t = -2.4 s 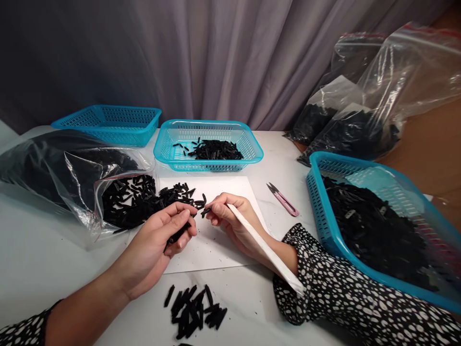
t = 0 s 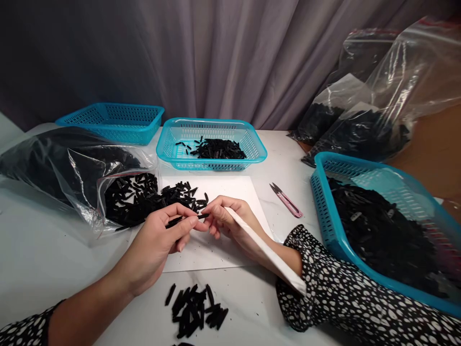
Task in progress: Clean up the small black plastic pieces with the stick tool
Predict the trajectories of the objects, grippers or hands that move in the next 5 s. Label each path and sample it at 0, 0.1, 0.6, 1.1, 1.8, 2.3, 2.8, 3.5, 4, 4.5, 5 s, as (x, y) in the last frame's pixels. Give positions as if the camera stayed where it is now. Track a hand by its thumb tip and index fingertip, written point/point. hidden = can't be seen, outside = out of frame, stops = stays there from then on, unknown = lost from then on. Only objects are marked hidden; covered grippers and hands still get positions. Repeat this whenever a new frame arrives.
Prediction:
white wrapped stick tool: (261, 244) (258, 250) (263, 244) (263, 249) (278, 223) (259, 243) (266, 242) (258, 249) (270, 236) (271, 226) (269, 218)
handful of small black plastic pieces: (174, 223) (173, 222) (179, 240) (181, 233) (177, 234) (181, 237) (179, 230) (178, 242) (178, 232) (177, 236) (179, 239)
left hand: (202, 215)/(196, 222) (202, 213)/(196, 223) (205, 217)/(203, 230) (196, 207)/(199, 216) (193, 208)/(198, 203) (199, 211)/(200, 203) (192, 207)/(197, 207) (203, 211)/(191, 230) (190, 207)/(197, 220) (196, 207)/(196, 218) (203, 213)/(198, 215)
right hand: (207, 207)/(204, 214) (205, 210)/(204, 214) (206, 207)/(211, 219) (208, 205)/(205, 208) (215, 197)/(214, 209) (204, 207)/(207, 218) (207, 205)/(201, 206) (202, 211)/(203, 217) (207, 205)/(203, 211) (207, 207)/(201, 204) (212, 200)/(215, 216)

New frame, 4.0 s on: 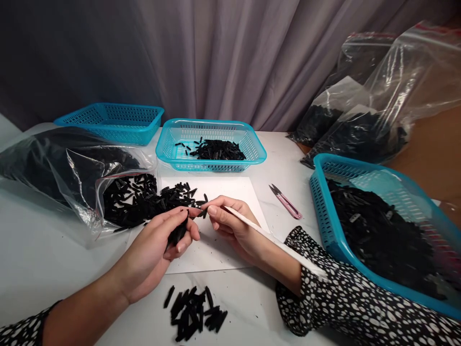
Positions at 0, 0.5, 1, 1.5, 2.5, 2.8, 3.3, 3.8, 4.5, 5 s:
white wrapped stick tool: (269, 237) (270, 228) (268, 219) (264, 242) (261, 241) (263, 238) (235, 306) (227, 245) (262, 246) (264, 238)
handful of small black plastic pieces: (177, 234) (176, 237) (178, 241) (175, 240) (177, 234) (177, 233) (168, 226) (171, 238) (177, 242) (176, 243)
left hand: (189, 208)/(197, 221) (195, 209)/(195, 220) (202, 214)/(197, 217) (198, 212)/(195, 223) (208, 228)/(199, 241) (208, 227)/(201, 240) (181, 206)/(184, 206) (191, 205)/(190, 227) (197, 210)/(190, 234) (196, 211)/(193, 239)
right hand: (207, 206)/(202, 212) (207, 208)/(200, 205) (212, 202)/(214, 218) (206, 208)/(204, 211) (201, 213)/(207, 225) (201, 213)/(207, 224) (184, 298)/(187, 295) (207, 214)/(202, 216) (205, 201)/(200, 215) (202, 207)/(212, 222)

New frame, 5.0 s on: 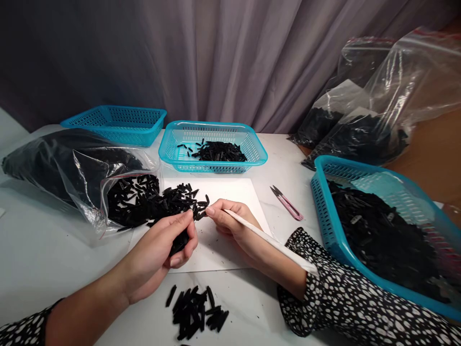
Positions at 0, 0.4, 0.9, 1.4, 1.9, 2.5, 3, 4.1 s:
white wrapped stick tool: (265, 237) (266, 234) (273, 237) (273, 235) (275, 228) (274, 221) (265, 250) (270, 239)
handful of small black plastic pieces: (179, 242) (182, 235) (181, 233) (177, 229) (182, 239) (177, 221) (177, 235) (181, 238)
left hand: (199, 211)/(195, 238) (209, 228)/(198, 245) (212, 226)/(206, 239) (208, 220)/(192, 239) (201, 222)/(198, 229) (203, 210)/(192, 219) (197, 205)/(197, 216) (204, 212)/(201, 230)
right hand: (204, 206)/(214, 222) (205, 208)/(218, 225) (208, 206)/(221, 223) (207, 209)/(204, 221) (210, 206)/(202, 213) (213, 205)/(215, 223) stops

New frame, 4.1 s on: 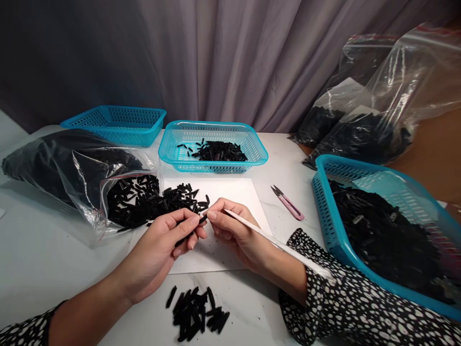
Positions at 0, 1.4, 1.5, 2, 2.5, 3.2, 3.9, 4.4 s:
white wrapped stick tool: (271, 239) (273, 250) (269, 254) (238, 159) (285, 223) (299, 323) (305, 321) outside
handful of small black plastic pieces: (181, 239) (176, 226) (177, 226) (169, 226) (174, 237) (175, 239) stops
small black plastic piece: hidden hidden hidden (189, 221) (193, 231) (195, 243) (197, 244) (198, 247)
left hand: (204, 213)/(201, 230) (205, 221)/(199, 225) (205, 222)/(201, 220) (198, 218)/(197, 218) (198, 221)/(203, 216) (208, 233)/(196, 233) (208, 237)/(197, 239) (208, 233)/(193, 237)
right hand: (208, 211)/(214, 223) (208, 215)/(208, 217) (206, 214)/(207, 218) (220, 137)/(218, 142) (223, 181)/(203, 180) (211, 263)/(212, 266) (214, 265)/(210, 267) (213, 264)/(204, 280)

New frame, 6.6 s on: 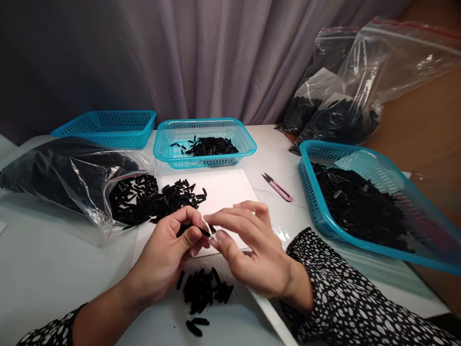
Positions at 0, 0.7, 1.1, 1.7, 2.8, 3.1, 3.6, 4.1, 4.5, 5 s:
white wrapped stick tool: (262, 302) (318, 248) (316, 280) (259, 172) (227, 181) (233, 178) stops
handful of small black plastic pieces: (184, 230) (175, 222) (175, 221) (180, 222) (173, 213) (171, 208) (169, 212) stops
small black plastic piece: (205, 233) (200, 225) (200, 225) hidden hidden hidden hidden hidden hidden hidden
left hand: (209, 225)/(200, 235) (201, 215)/(194, 218) (203, 216)/(195, 218) (188, 201)/(193, 194) (204, 209)/(189, 209) (191, 200)/(185, 198) (191, 198)/(191, 196) (192, 199)/(188, 206) (190, 199)/(186, 213) (189, 200)/(181, 206)
right hand: (223, 227)/(206, 225) (219, 258)/(225, 270) (237, 248)/(224, 255) (220, 185)/(213, 184) (197, 205)/(199, 209) (199, 204)/(200, 205) (201, 204)/(200, 204) (202, 203)/(202, 201) (203, 200)/(207, 205) (204, 202)/(204, 202)

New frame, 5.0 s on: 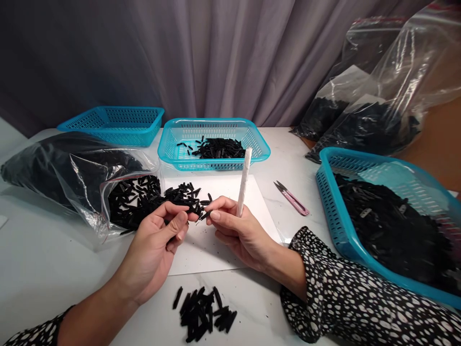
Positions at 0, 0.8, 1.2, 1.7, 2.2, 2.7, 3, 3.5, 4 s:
white wrapped stick tool: (243, 187) (229, 194) (231, 192) (236, 189) (225, 189) (215, 198) (224, 190) (223, 191) (225, 187)
handful of small black plastic pieces: (169, 224) (177, 239) (179, 230) (180, 232) (184, 242) (187, 239) (183, 241) (182, 238) (178, 239)
left hand: (193, 209)/(184, 214) (200, 216)/(188, 235) (206, 220)/(200, 232) (193, 214)/(194, 212) (199, 209)/(200, 199) (200, 211)/(211, 210) (197, 209)/(202, 225) (205, 215)/(197, 236) (197, 208)/(198, 227)
right hand: (209, 213)/(209, 212) (200, 220)/(208, 225) (203, 216)/(202, 219) (207, 209)/(198, 216) (207, 210)/(204, 222) (198, 219)/(199, 230) (203, 210)/(205, 217) (202, 214)/(207, 221) (207, 208)/(200, 213)

